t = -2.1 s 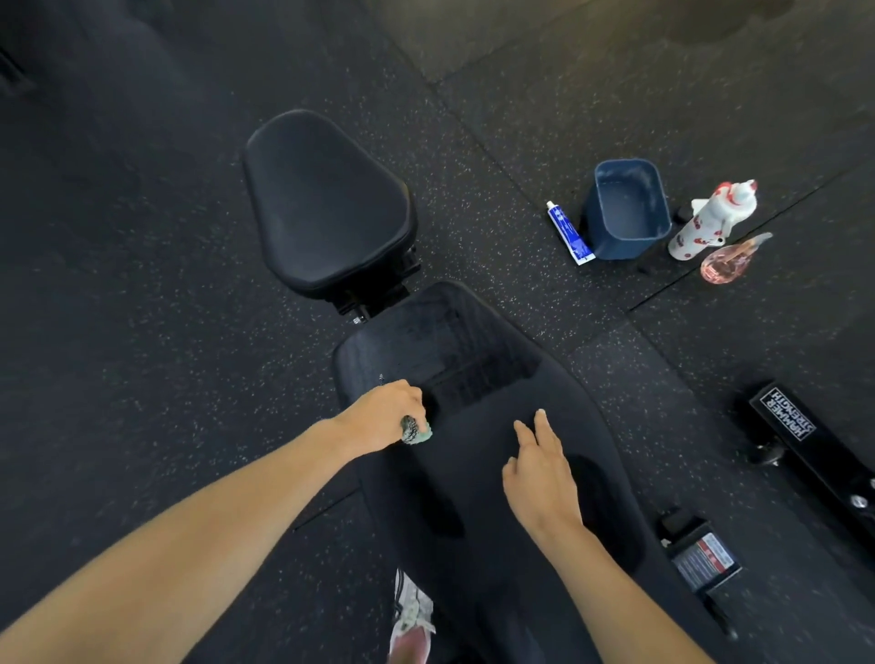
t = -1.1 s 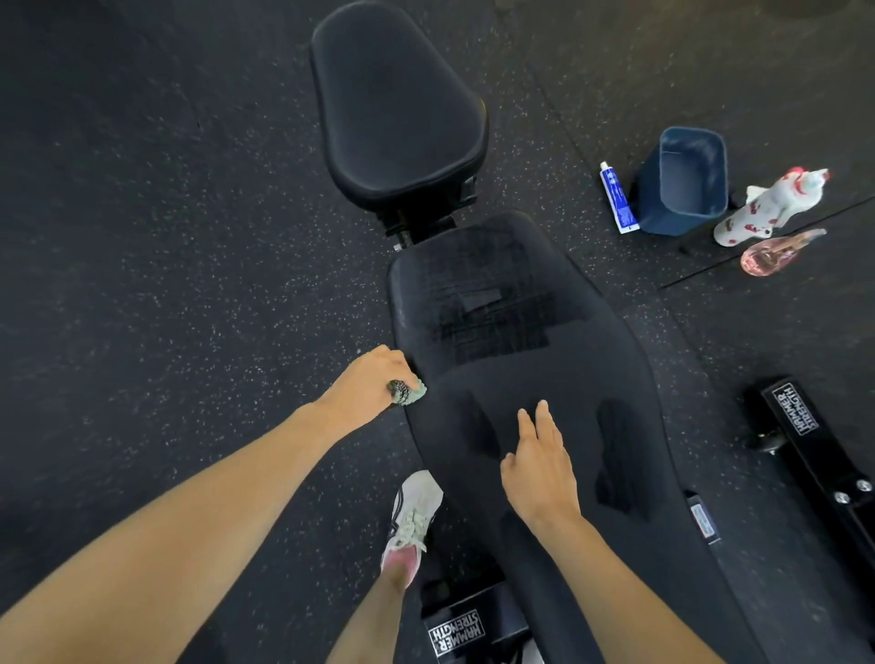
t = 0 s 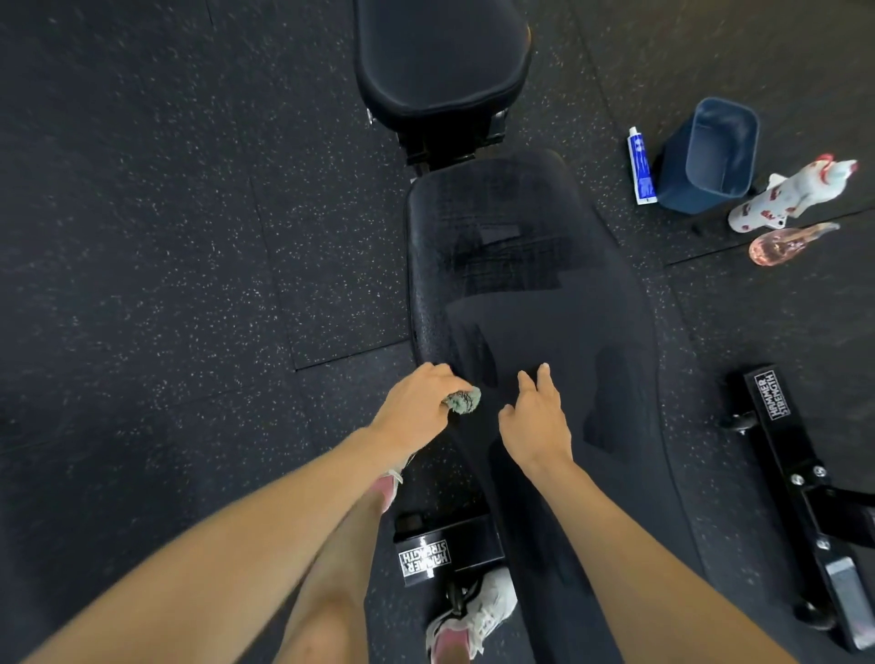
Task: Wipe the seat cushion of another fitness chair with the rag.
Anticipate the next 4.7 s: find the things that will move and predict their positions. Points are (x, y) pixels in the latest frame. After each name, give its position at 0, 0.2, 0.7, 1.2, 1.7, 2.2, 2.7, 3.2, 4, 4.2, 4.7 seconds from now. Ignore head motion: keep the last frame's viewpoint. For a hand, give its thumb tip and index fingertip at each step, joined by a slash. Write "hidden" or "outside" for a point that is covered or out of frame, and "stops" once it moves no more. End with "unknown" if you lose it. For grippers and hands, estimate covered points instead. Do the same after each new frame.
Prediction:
green patterned rag: (463, 401) (458, 302) (492, 373) (491, 279) (546, 404) (521, 278) (532, 245) (587, 244) (633, 261) (656, 309) (661, 400)
left hand: (436, 396)/(471, 378) (440, 311)/(456, 283) (468, 405)/(486, 374) (477, 290)/(487, 269) (520, 424)/(544, 396) (508, 288)/(509, 268) (519, 254)/(523, 235) (572, 254)/(573, 230) (604, 264)/(630, 242) (629, 304)/(660, 284) (627, 387)/(656, 382)
right hand: (514, 404)/(528, 369) (524, 405)/(533, 372) (534, 406)/(543, 369) (555, 397)/(560, 366) (574, 401)/(592, 359) (610, 405)/(634, 362) (621, 394)/(647, 351) (612, 369)/(636, 326) (645, 383)/(664, 350) (643, 389)/(664, 355) (648, 440)/(648, 428)

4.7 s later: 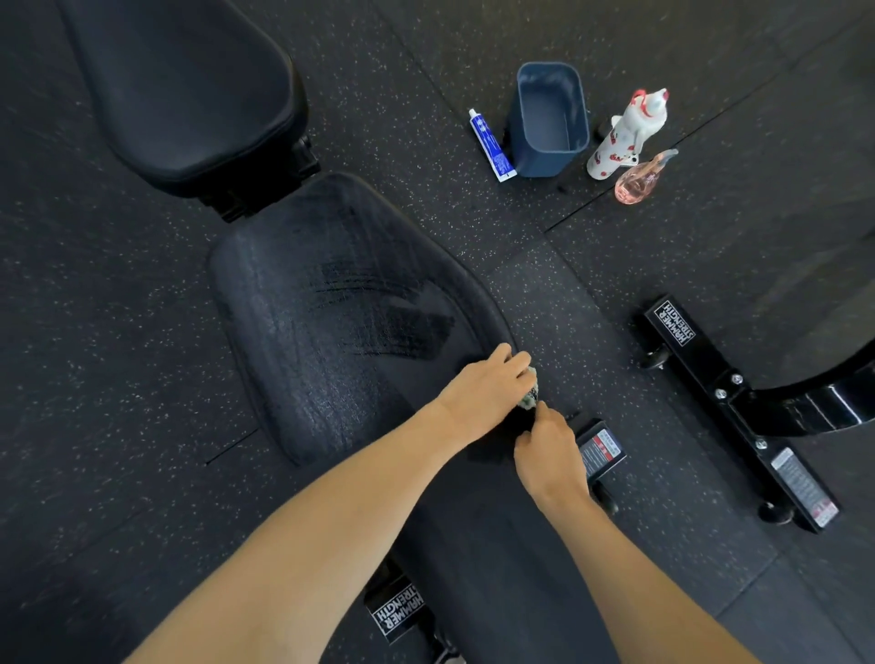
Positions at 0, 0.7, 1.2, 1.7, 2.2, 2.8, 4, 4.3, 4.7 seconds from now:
green patterned rag: (529, 394) (397, 283) (505, 441) (373, 343) (482, 466) (590, 495) (477, 496) (386, 427) (463, 549)
left hand: (494, 391)/(521, 377) (372, 303)/(380, 268) (471, 473)/(493, 442) (350, 370)/(363, 328) (449, 486)/(475, 455) (564, 504)/(576, 478) (439, 514)/(471, 484) (362, 458)/(373, 418) (425, 579)/(451, 544)
right hand: (530, 438)/(532, 423) (500, 431)/(523, 384) (510, 468)/(536, 418) (499, 483)/(522, 434) (532, 513)/(555, 467) (586, 567)/(606, 520) (540, 608)/(560, 545) (505, 593)/(525, 532) (491, 585)/(515, 522)

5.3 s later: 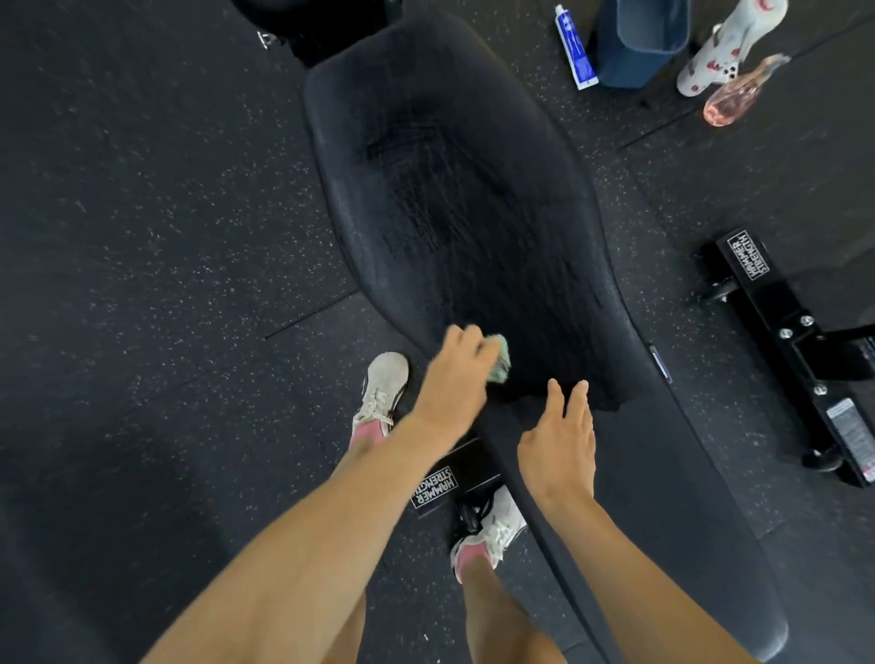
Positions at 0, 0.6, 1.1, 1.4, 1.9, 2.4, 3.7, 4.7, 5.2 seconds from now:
green patterned rag: (499, 359) (383, 280) (581, 475) (502, 367) (603, 524) (505, 407) (642, 517) (627, 415) (736, 532)
left hand: (465, 384)/(487, 354) (351, 302)/(369, 270) (576, 507)/(579, 489) (484, 387)/(492, 350) (572, 523)/(602, 502) (479, 426)/(496, 393) (606, 538)/(634, 509) (594, 438)/(613, 405) (698, 550)/(721, 528)
right hand: (539, 427)/(563, 374) (535, 432)/(554, 378) (603, 485)/(622, 430) (635, 517)/(652, 460) (632, 540)/(663, 490) (593, 560)/(620, 512) (708, 530)/(707, 475) (735, 533)/(742, 477) (743, 537)/(744, 489)

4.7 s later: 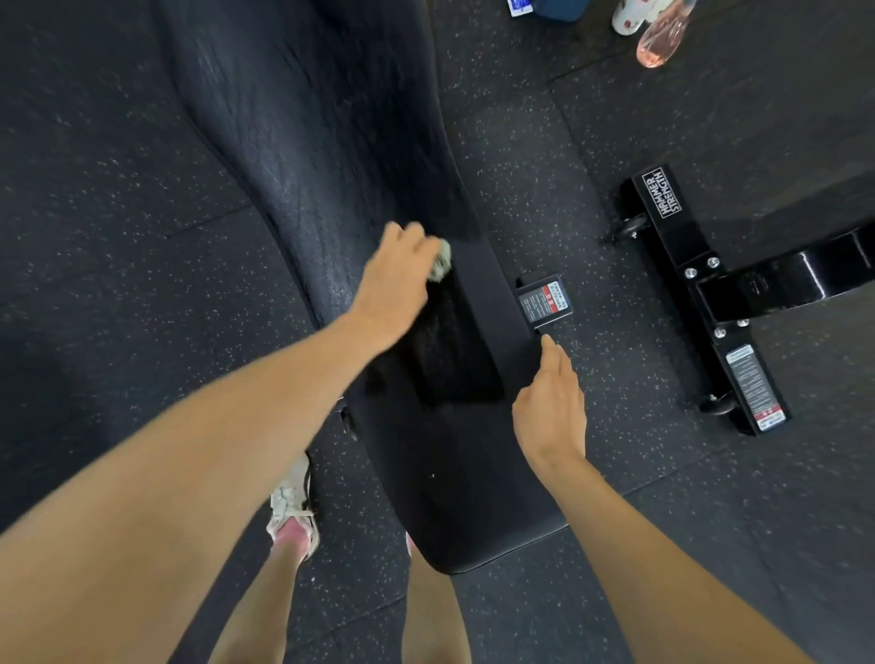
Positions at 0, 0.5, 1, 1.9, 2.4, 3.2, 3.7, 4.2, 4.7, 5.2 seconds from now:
green patterned rag: (440, 260) (540, 388) (468, 220) (497, 294) (571, 475) (590, 510) (499, 408) (548, 554) (448, 403) (495, 558)
left hand: (404, 280)/(428, 250) (502, 406)/(527, 384) (439, 233)/(458, 200) (471, 311)/(491, 276) (548, 497)/(563, 481) (555, 541)/(583, 505) (460, 421)/(491, 392) (512, 554)/(536, 532) (414, 424)/(440, 386) (464, 577)/(489, 552)
right hand: (537, 387)/(552, 333) (548, 395)/(560, 352) (568, 406)/(560, 358) (584, 442)/(578, 400) (599, 471)/(584, 438) (603, 516)/(582, 487) (579, 536)/(575, 499) (544, 571)/(555, 529) (528, 570)/(544, 530) (520, 576)/(548, 522)

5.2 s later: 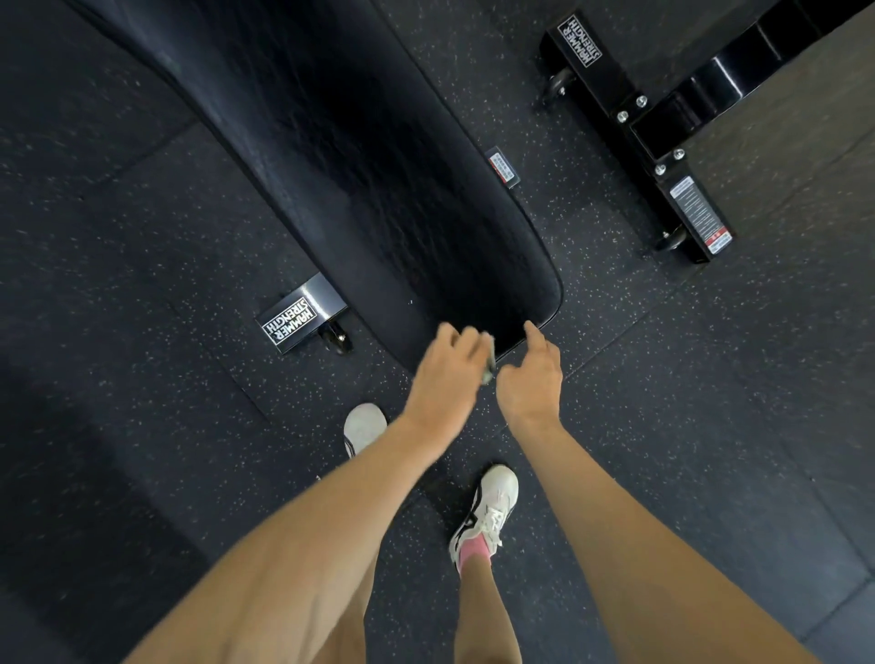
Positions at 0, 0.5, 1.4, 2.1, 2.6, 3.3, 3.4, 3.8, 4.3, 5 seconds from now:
green patterned rag: (488, 361) (363, 256) (397, 281) (321, 188) (421, 288) (335, 261) (362, 295) (453, 380) (426, 319) (545, 245)
left hand: (464, 387)/(480, 357) (337, 285)/(347, 235) (370, 305)/(380, 270) (291, 201)/(308, 166) (394, 309)/(407, 284) (315, 294)/(321, 242) (347, 331)/(353, 279) (445, 420)/(445, 368) (411, 353)/(412, 321) (523, 257)/(535, 223)
right hand: (514, 366)/(529, 319) (506, 369)/(511, 316) (472, 370)/(475, 315) (430, 309)/(440, 256) (423, 303)/(442, 249) (470, 346)/(475, 292) (469, 348)/(470, 293) (507, 373)/(494, 317) (564, 368)/(549, 315) (590, 342)/(581, 303)

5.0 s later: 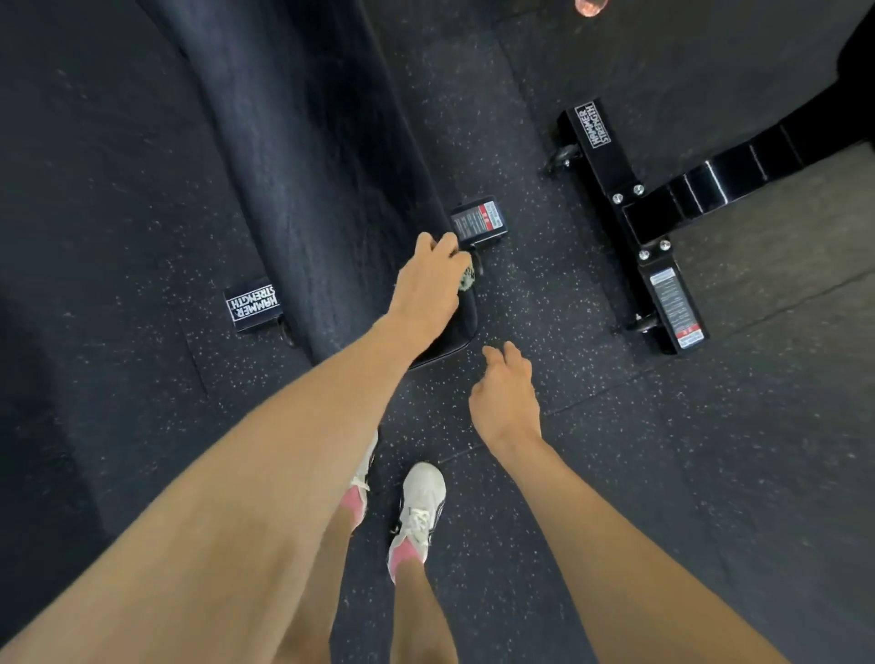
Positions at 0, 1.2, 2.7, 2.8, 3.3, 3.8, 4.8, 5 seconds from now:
green patterned rag: (466, 275) (397, 250) (482, 243) (487, 251) (431, 119) (439, 95) (454, 47) (435, 61)
left hand: (442, 280)/(462, 253) (367, 255)/(395, 230) (473, 228)/(471, 219) (474, 231)/(473, 232) (417, 105)/(415, 97) (423, 105)/(423, 104) (436, 24)/(433, 44) (377, 51)/(352, 21)
right hand: (488, 378)/(493, 340) (465, 324)/(486, 288) (453, 309)/(453, 310) (455, 292)/(457, 298) (448, 226)/(453, 240) (415, 164)/(424, 185) (445, 44)/(440, 50) (424, 59)/(432, 47)

